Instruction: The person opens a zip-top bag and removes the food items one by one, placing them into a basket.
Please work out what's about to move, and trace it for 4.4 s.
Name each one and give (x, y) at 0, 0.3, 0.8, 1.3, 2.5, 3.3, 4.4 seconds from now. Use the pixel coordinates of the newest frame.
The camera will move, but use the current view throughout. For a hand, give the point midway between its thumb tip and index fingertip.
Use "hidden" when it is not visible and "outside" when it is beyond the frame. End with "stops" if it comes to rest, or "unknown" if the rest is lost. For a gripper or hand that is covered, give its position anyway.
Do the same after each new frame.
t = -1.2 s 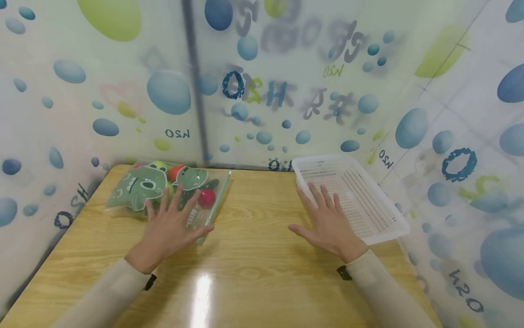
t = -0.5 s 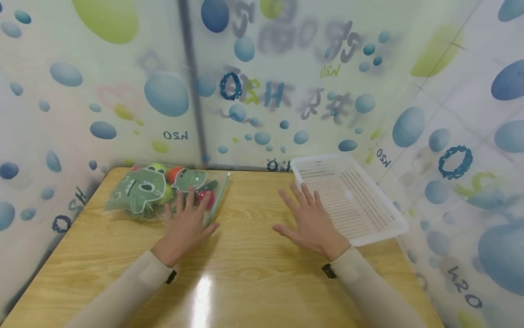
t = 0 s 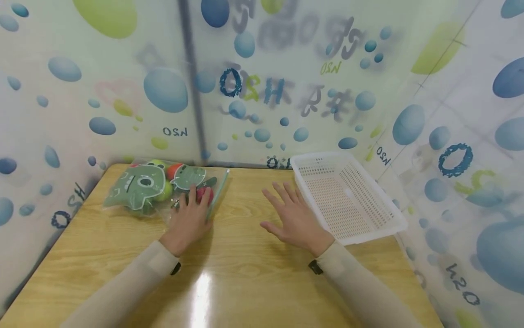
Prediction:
clear zip-top bag with green cartoon print: (165, 190) (164, 190) (166, 190) (174, 191) (204, 197) (217, 193) (210, 197)
round red fruit: (205, 194) (205, 194) (205, 195) (211, 196) (232, 210) (233, 210) (201, 216)
green cucumber: (210, 182) (209, 182) (209, 183) (217, 186) (244, 202) (247, 208) hidden
left hand: (204, 203) (198, 199) (198, 205) (204, 210) (218, 221) (232, 215) (248, 209)
right hand: (258, 206) (251, 208) (244, 204) (240, 200) (262, 198) (263, 203) (250, 203)

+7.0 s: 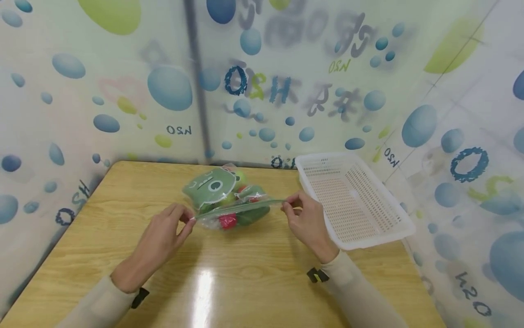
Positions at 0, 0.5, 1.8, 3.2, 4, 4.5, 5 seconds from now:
round red fruit: (227, 220) (228, 225) (231, 228) (229, 227) (259, 207) (316, 190) (332, 203)
green cucumber: (253, 215) (254, 217) (255, 220) (241, 222) stops
left hand: (188, 221) (207, 220) (228, 205) (221, 199) (221, 203) stops
right hand: (280, 204) (279, 203) (264, 208) (222, 228) (251, 207) (309, 190) (324, 200)

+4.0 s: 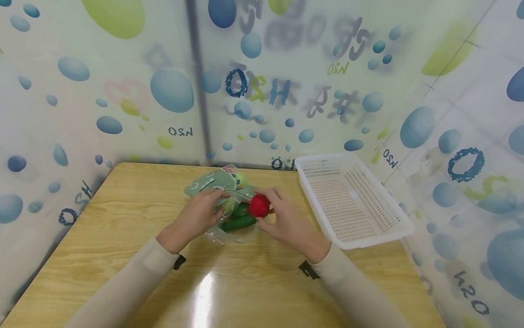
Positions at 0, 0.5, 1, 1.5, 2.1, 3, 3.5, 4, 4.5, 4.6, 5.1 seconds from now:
round red fruit: (260, 206) (315, 190) (331, 203) (333, 213) (357, 205) stops
green cucumber: (239, 223) (239, 223) (239, 223) (239, 223) (239, 223) (240, 222) (238, 223) (239, 220) (241, 218) (242, 217) (255, 210)
right hand: (251, 207) (308, 190) (323, 200) (322, 204) (278, 207) (246, 219) (244, 215) (248, 215) (246, 215) (249, 215) (267, 208)

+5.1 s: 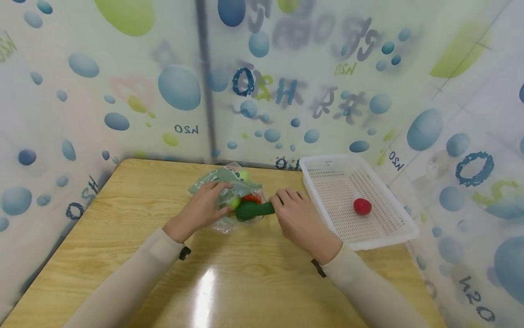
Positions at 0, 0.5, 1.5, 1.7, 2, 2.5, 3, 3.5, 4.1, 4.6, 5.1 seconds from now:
green cucumber: (260, 210) (291, 186) (322, 176) (322, 177) (324, 187) (333, 194) stops
dark green avocado: (245, 210) (245, 210) (245, 210) (245, 210) (245, 210) (245, 210) (245, 210) (245, 210) (239, 213) (237, 214) (235, 216)
right hand: (272, 207) (301, 192) (330, 185) (328, 186) (326, 190) (325, 183) (308, 177) (262, 198) (237, 212) (236, 216) (235, 220)

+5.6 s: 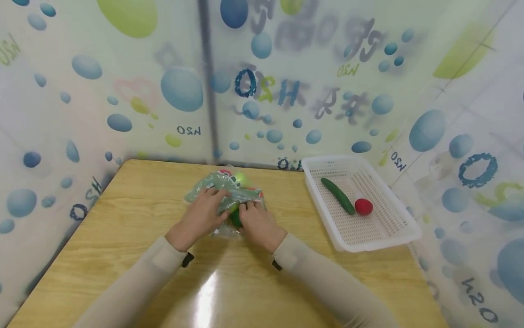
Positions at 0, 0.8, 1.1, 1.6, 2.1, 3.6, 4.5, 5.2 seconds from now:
dark green avocado: (237, 217) (236, 218) (237, 216) (243, 212) (258, 201) (325, 184) (325, 191) (329, 191)
right hand: (236, 220) (235, 220) (235, 216) (240, 211) (254, 202) (325, 188) (323, 191) (303, 168)

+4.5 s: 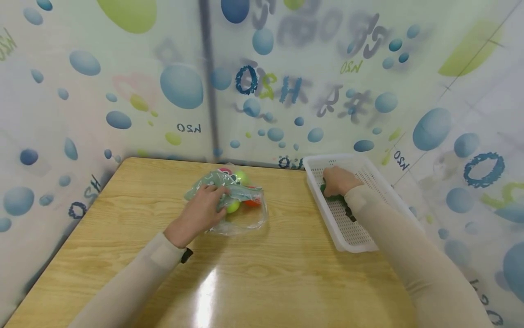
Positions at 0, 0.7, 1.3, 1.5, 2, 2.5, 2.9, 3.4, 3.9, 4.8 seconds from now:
green apple: (232, 206) (232, 206) (232, 206) (232, 206) (235, 211) (237, 213) (236, 213) (234, 214) (236, 217) (238, 216)
right hand: (325, 190) (305, 167) (259, 194) (243, 207) (238, 211) (237, 211) (236, 215) (232, 213) stops

